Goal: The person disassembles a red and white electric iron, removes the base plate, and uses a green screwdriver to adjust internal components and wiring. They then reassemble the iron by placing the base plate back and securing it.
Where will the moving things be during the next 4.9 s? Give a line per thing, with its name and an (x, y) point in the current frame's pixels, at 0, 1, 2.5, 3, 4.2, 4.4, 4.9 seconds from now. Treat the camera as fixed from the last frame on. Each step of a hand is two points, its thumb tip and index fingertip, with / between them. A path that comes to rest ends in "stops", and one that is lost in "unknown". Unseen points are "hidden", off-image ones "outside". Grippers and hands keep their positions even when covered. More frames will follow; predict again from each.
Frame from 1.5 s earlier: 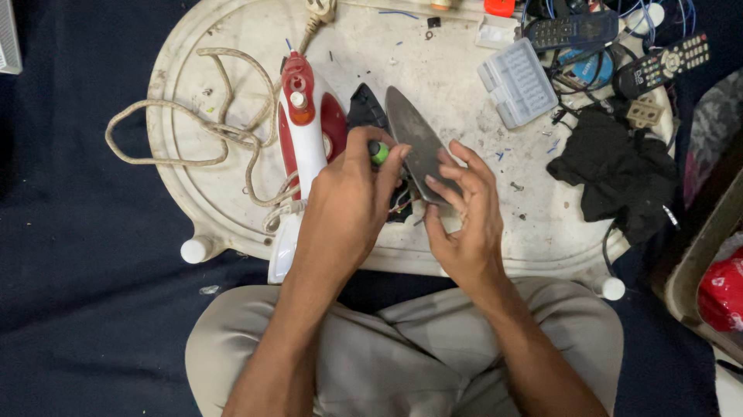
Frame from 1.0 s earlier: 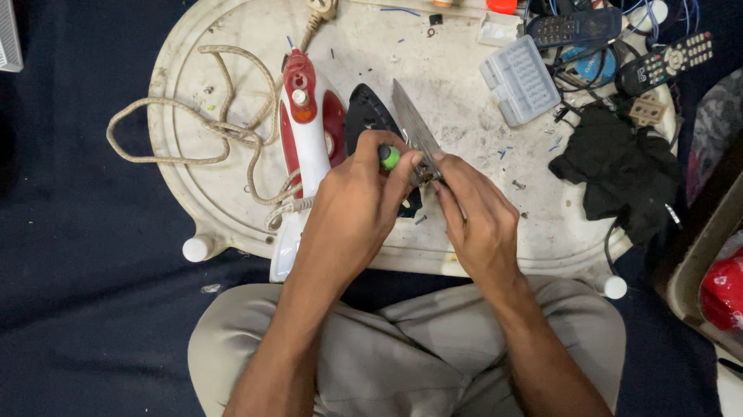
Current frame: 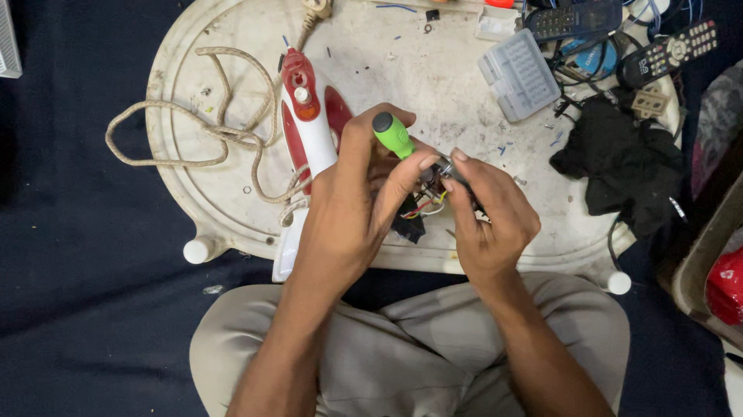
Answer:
green-handled screwdriver: (401, 145) (397, 137) (412, 138) (419, 135) (372, 122) (344, 118) (376, 128)
metal iron soleplate: (450, 176) (457, 182) (466, 178) (467, 177) (460, 167) (466, 159) (494, 144)
dark grey plastic base cover: (395, 195) (401, 197) (404, 197) (405, 196) (400, 190) (398, 175) (420, 162)
red and white iron body: (312, 132) (312, 132) (312, 132) (312, 132) (312, 132) (305, 123) (334, 121)
left hand: (424, 163)/(402, 120) (421, 153)/(405, 101) (436, 159)/(428, 130) (436, 163)/(428, 118) (402, 131)/(382, 118) (371, 119)/(363, 105) (399, 136)/(393, 118)
right hand: (451, 176)/(462, 155) (473, 192)/(476, 175) (433, 205)/(473, 175) (434, 200)/(472, 171) (446, 200)/(471, 161) (454, 200)/(480, 164) (475, 180)/(525, 139)

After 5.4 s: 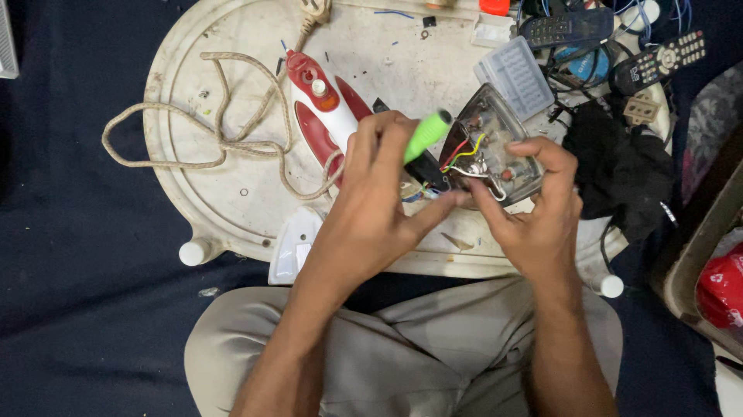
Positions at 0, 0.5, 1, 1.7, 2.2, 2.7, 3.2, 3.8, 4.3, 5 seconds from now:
green-handled screwdriver: (416, 145) (427, 164) (431, 178) (450, 219) (465, 222) (407, 137) (404, 148) (441, 181) (453, 184) (400, 167)
metal iron soleplate: (492, 147) (481, 139) (474, 165) (446, 141) (458, 135) (451, 135) (445, 131) (461, 135) (463, 153) (470, 154)
dark grey plastic base cover: (418, 160) (403, 128) (395, 130) (399, 125) (422, 128) (425, 144) (417, 143) (431, 141) (449, 154) (463, 156)
red and white iron body: (337, 123) (325, 121) (322, 125) (333, 130) (335, 131) (328, 134) stops
left hand: (455, 200)/(418, 126) (410, 191)/(420, 148) (410, 188)/(427, 160) (432, 219)/(435, 207) (454, 239)/(477, 216) (438, 144)/(403, 131) (449, 170)/(404, 156) (464, 205)/(436, 161) (462, 196)/(446, 176) (420, 174)/(408, 158)
right hand: (472, 182)/(522, 143) (461, 175)/(513, 174) (492, 188)/(524, 183) (465, 167)/(459, 155) (467, 172)/(477, 160) (454, 175)/(465, 155) (449, 179)/(461, 157) (461, 175)/(461, 149) (470, 164)/(459, 143) (492, 161)/(486, 136)

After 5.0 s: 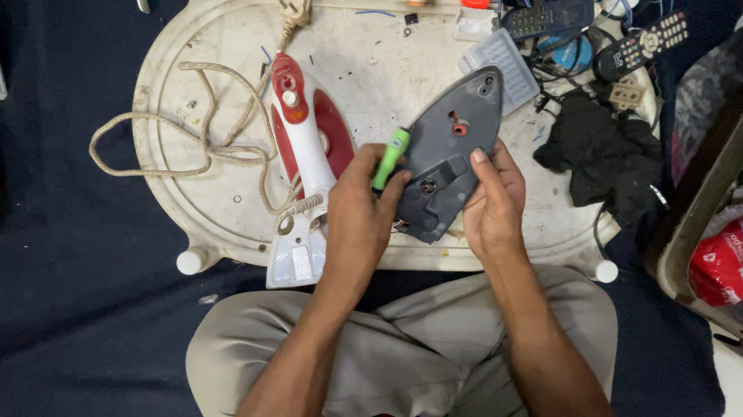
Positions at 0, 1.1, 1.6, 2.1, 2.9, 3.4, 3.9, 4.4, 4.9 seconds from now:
green-handled screwdriver: (387, 166) (393, 181) (398, 182) (408, 180) (408, 177) (422, 175) (434, 180) (432, 196) (416, 184)
metal iron soleplate: (455, 151) (461, 153) (460, 145) (460, 142) (459, 145) (472, 137) (477, 137) (464, 144) (456, 151)
dark grey plastic base cover: (448, 153) (455, 155) (453, 147) (455, 149) (453, 152) (468, 145) (473, 143) (461, 149) (453, 155)
left hand: (406, 172)/(393, 156) (401, 191)/(395, 170) (425, 191)/(404, 159) (431, 202)/(406, 173) (425, 201)/(397, 168) (434, 198)/(415, 162) (438, 198)/(425, 157) (434, 208)/(421, 164) (433, 206)/(401, 173)
right hand: (477, 156)/(470, 132) (470, 160)/(492, 122) (466, 167)/(489, 118) (482, 150)/(474, 127) (461, 157)/(470, 133) (485, 142)/(485, 124) (486, 141)/(490, 121) (458, 156)/(470, 132) (450, 160)/(467, 132)

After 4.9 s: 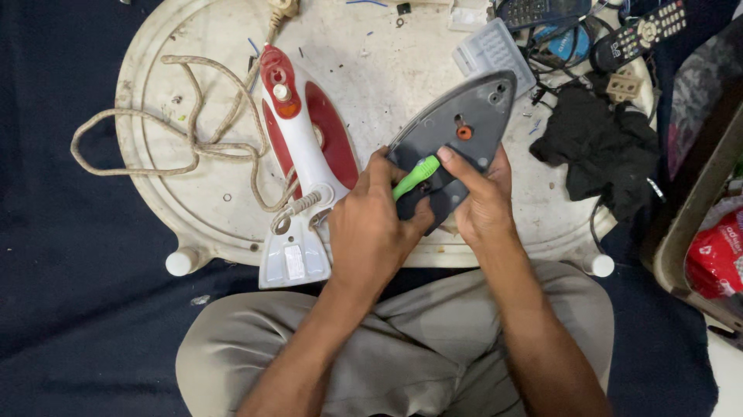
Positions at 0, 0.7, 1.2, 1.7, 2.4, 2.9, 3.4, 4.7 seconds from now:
green-handled screwdriver: (411, 180) (410, 181) (409, 180) (408, 182) (410, 182) (414, 178) (420, 176) (429, 167)
left hand: (428, 202)/(395, 169) (423, 207)/(387, 153) (424, 207)/(388, 161) (424, 209)/(389, 167) (424, 207)/(392, 169) (424, 204)/(400, 176) (428, 204)/(405, 169) (428, 179)/(412, 159)
right hand: (445, 154)/(462, 124) (442, 159)/(462, 126) (442, 158)/(458, 128) (439, 160)/(458, 130) (438, 159)/(454, 131) (448, 149)/(458, 128) (450, 145)/(461, 128) (457, 140)/(464, 128)

